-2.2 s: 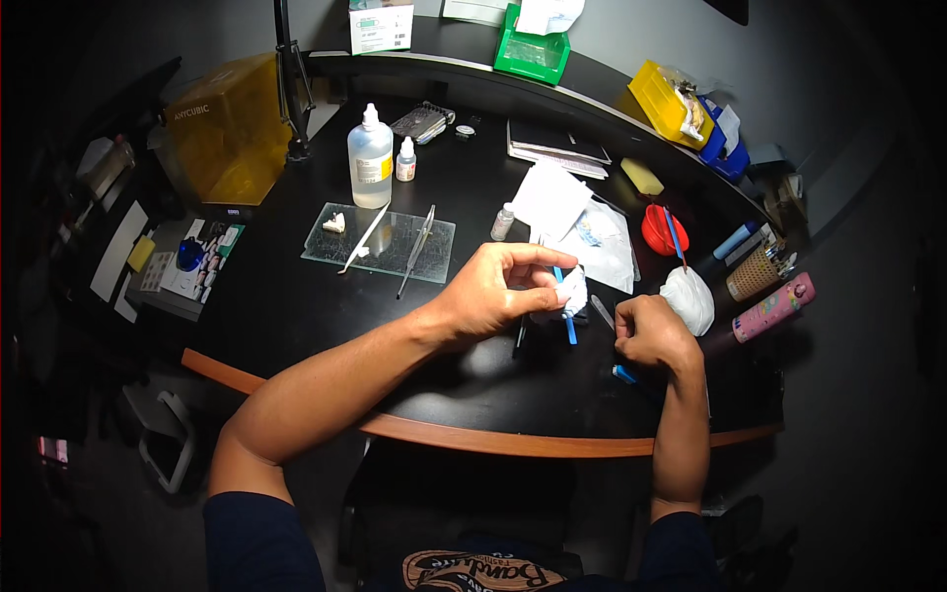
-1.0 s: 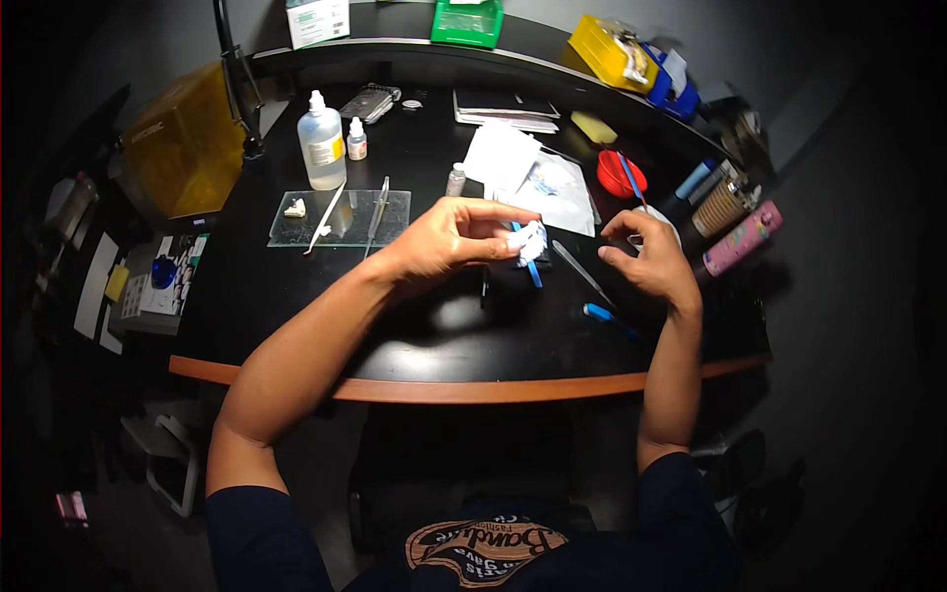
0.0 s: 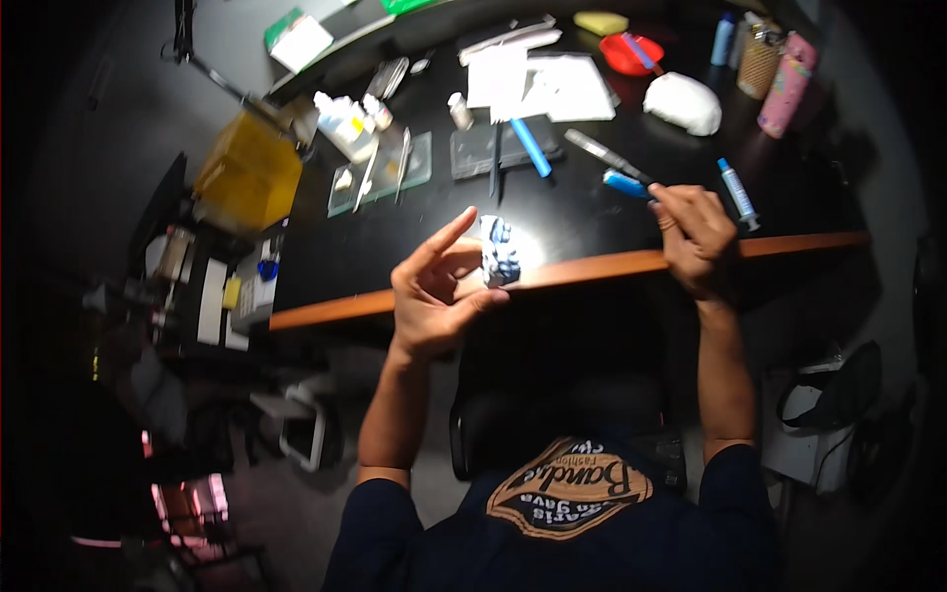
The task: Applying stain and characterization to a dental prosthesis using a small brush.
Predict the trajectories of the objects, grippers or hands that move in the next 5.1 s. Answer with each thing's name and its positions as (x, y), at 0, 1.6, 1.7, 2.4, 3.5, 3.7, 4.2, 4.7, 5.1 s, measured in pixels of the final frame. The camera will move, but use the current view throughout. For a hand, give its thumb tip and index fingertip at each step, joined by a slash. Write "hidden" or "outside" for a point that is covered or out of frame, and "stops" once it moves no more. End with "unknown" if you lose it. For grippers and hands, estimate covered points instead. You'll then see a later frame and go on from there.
blue-white dental arch cast: (499, 252) (478, 376) (480, 376) (488, 376) (496, 366) (506, 361) (440, 268) (454, 124) (449, 109)
blue toothbrush: (645, 191) (497, 369) (501, 366) (504, 376) (608, 219) (614, 218) (621, 224) stops
left hand: (501, 292)/(466, 204) (479, 375)/(477, 353) (476, 375)/(479, 356) (470, 372)/(488, 364) (481, 373)/(503, 336) (483, 359)/(513, 333) (444, 248)/(461, 230) (454, 109)/(458, 107) (458, 112)/(446, 88)
right hand: (654, 201)/(650, 186) (534, 367)/(494, 358) (537, 362)/(500, 352) (543, 365)/(506, 360) (615, 221)/(609, 208) (625, 218)/(616, 204) (592, 107)/(583, 101) (600, 98)/(593, 95) (590, 85)/(589, 82)

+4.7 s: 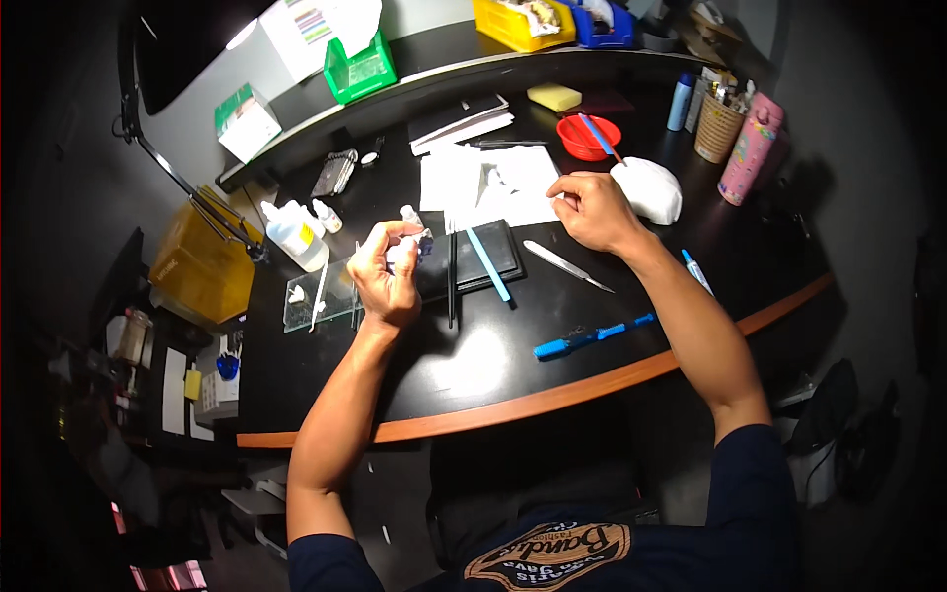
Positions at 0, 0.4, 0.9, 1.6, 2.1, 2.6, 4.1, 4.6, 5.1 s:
blue-white dental arch cast: (410, 247) (404, 232) (411, 225) (418, 222) (431, 232) (432, 232) (465, 241) stops
partial dental cast with crowns: (500, 181) (500, 181) (511, 181) (468, 262) (462, 264) (466, 258) (481, 261) stops
left hand: (410, 231)/(414, 226) (414, 238)/(401, 207) (426, 241)/(401, 195) (486, 282)/(468, 220) (481, 281)/(470, 242) (453, 274)/(435, 188) (458, 256)/(461, 217) stops
right hand: (560, 198)/(552, 194) (550, 185)/(548, 180) (523, 183)/(524, 175) (502, 249)/(496, 247) (482, 268)/(477, 251) (487, 263)/(482, 241) (494, 256)/(491, 222) (492, 255)/(489, 224) (491, 248)/(485, 222)

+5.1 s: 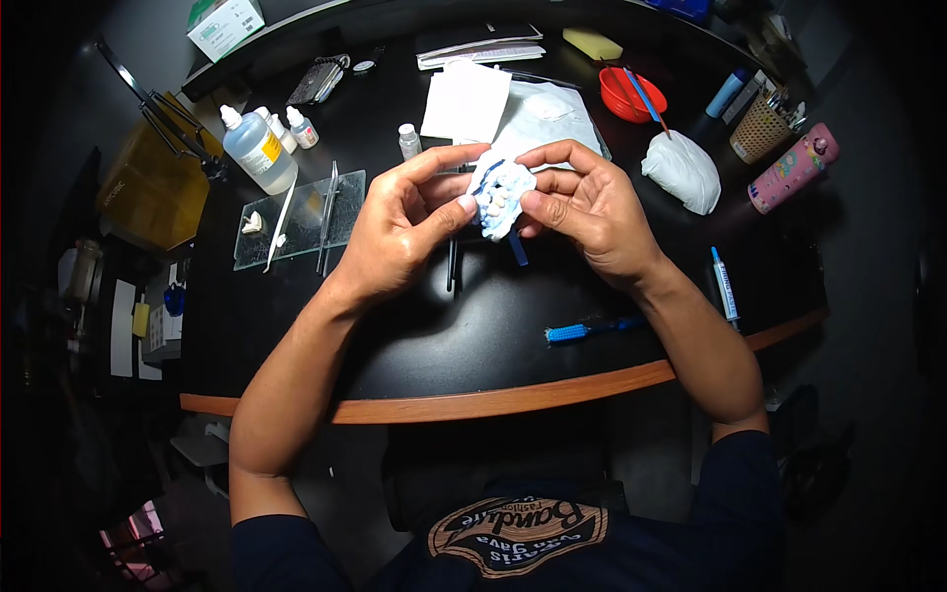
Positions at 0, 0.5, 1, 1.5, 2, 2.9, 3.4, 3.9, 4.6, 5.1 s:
partial dental cast with crowns: (507, 203) (511, 197) (514, 192) (511, 190) stops
left hand: (477, 196)/(488, 145) (484, 202)/(488, 141) (485, 204)/(479, 136) (489, 206)/(472, 138) (492, 207)/(467, 129) (491, 209)/(465, 137) (491, 204)/(470, 142) (499, 214)/(477, 142) (498, 216)/(475, 137) (501, 219)/(475, 154)
right hand: (523, 195)/(517, 160) (526, 189)/(516, 154) (531, 177)/(526, 150) (526, 176)/(526, 161) (521, 198)/(525, 160) (524, 192)/(523, 161) (524, 190)/(524, 162) (520, 199)/(526, 168) (527, 192)/(525, 166) (521, 199)/(521, 172)

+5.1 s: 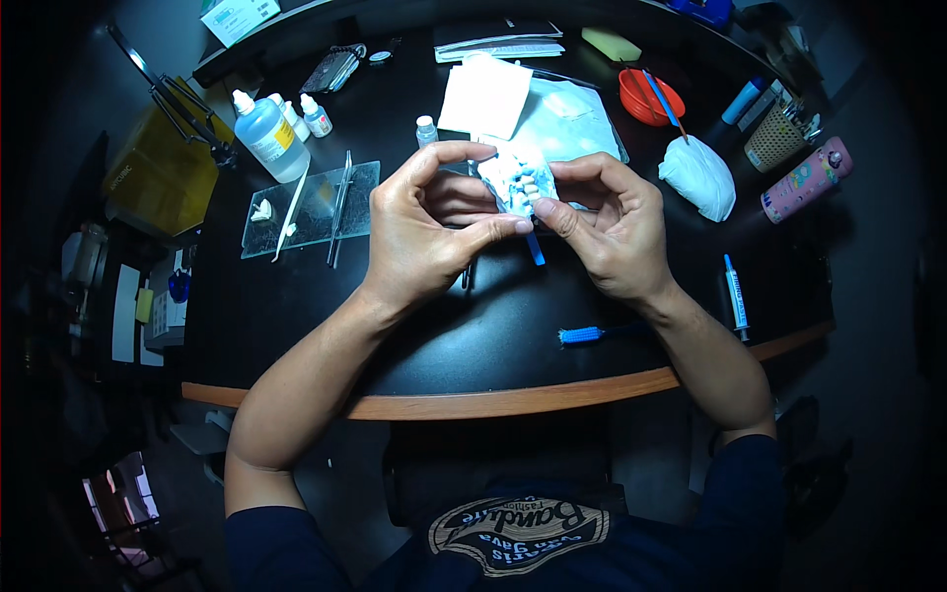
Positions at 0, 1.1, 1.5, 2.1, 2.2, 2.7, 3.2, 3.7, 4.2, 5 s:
blue-white dental arch cast: (503, 176) (506, 183) (505, 179) (501, 176) (500, 174) (507, 186) (533, 213) (529, 243) (538, 238) (565, 211)
left hand: (521, 216)/(497, 149) (524, 222)/(503, 159) (518, 214)/(496, 154) (522, 215)/(493, 155) (521, 214)/(488, 159) (521, 207)/(483, 168) (526, 209)/(505, 191) (518, 189)/(521, 161) (509, 187)/(515, 189) (521, 212)/(524, 168)
right hand: (543, 197)/(543, 169) (541, 204)/(543, 173) (553, 190)/(542, 171) (549, 200)/(540, 165) (544, 209)/(540, 162) (526, 228)/(539, 148) (549, 220)/(538, 155) (549, 229)/(524, 174) (549, 197)/(552, 144) (549, 238)/(574, 172)

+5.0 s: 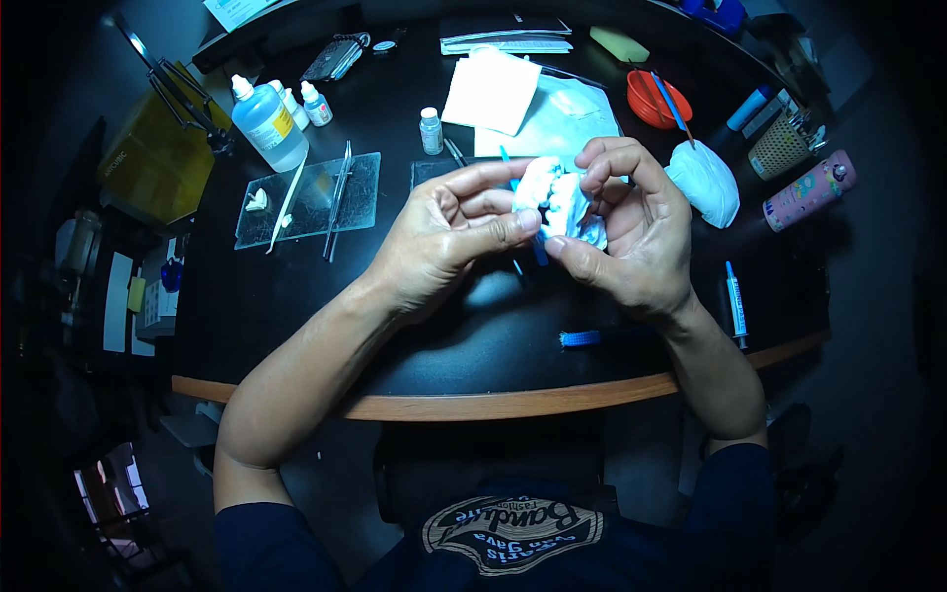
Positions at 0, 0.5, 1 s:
blue-white dental arch cast: (573, 213) (598, 235) (578, 268)
partial dental cast with crowns: (534, 186) (451, 123) (486, 149)
light blue flat stick: (537, 249) (537, 249) (513, 214)
thin black brush: (515, 262) (515, 262) (505, 229)
left hand: (527, 212)/(530, 167) (457, 142)/(463, 129) (487, 164)/(491, 144)
right hand: (555, 240)/(583, 174) (598, 197)/(554, 181) (566, 235)/(523, 211)

